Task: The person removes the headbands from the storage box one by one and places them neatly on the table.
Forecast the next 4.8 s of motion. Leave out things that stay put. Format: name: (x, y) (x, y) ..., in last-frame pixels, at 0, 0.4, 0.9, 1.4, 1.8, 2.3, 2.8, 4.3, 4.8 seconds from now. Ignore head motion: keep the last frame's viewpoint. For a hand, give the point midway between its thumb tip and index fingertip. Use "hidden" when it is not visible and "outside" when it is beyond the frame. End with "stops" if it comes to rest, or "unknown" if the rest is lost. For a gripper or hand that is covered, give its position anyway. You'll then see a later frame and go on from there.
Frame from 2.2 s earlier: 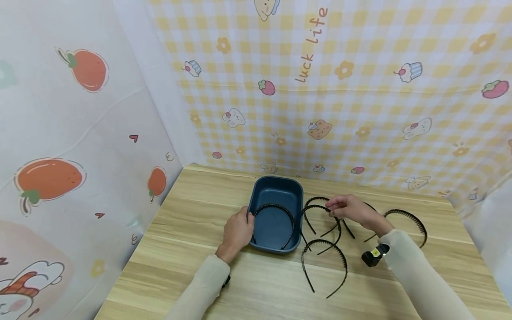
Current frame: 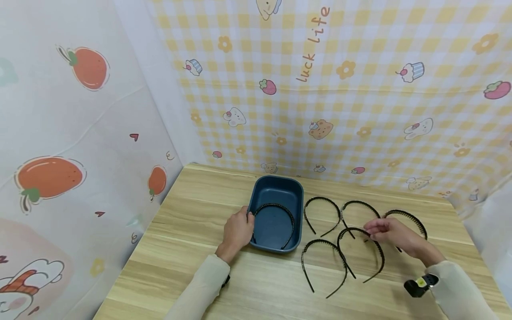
black toothed headband: (356, 229) (359, 234) (365, 239) (366, 242) stops
right hand: (367, 234) (369, 239) (375, 244) (376, 248) (375, 249) (377, 247) (377, 237) (330, 203) (318, 199)

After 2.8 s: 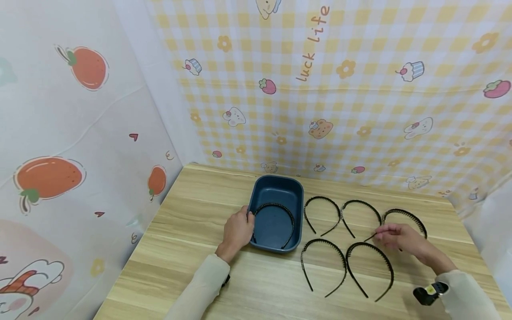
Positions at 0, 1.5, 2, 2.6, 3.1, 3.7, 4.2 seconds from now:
right hand: (377, 236) (330, 202) (318, 199) (304, 196) (292, 199) (279, 200) (273, 199)

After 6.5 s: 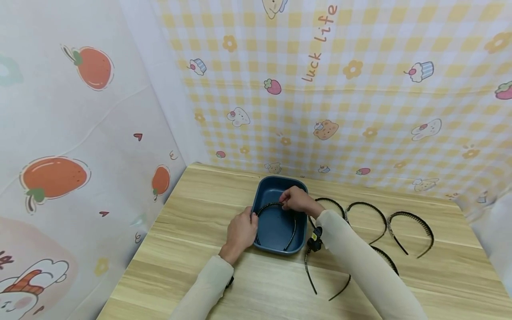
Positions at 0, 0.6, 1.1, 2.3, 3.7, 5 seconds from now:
dark brown toothed headband: (277, 204) (277, 203) (278, 201) (288, 195) (317, 200) (362, 217)
right hand: (279, 206) (279, 205) (282, 203) (295, 199) (326, 202) (374, 220)

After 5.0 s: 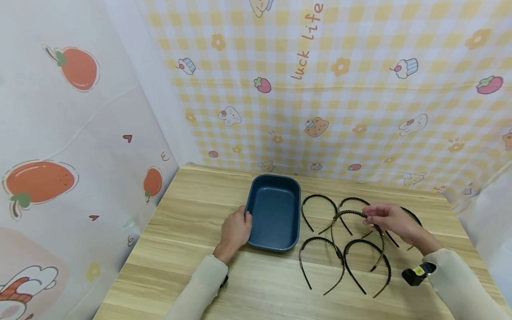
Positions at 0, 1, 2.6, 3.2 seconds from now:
dark brown toothed headband: (354, 212) (396, 233) hidden (414, 253)
right hand: (365, 215) (408, 236) unknown

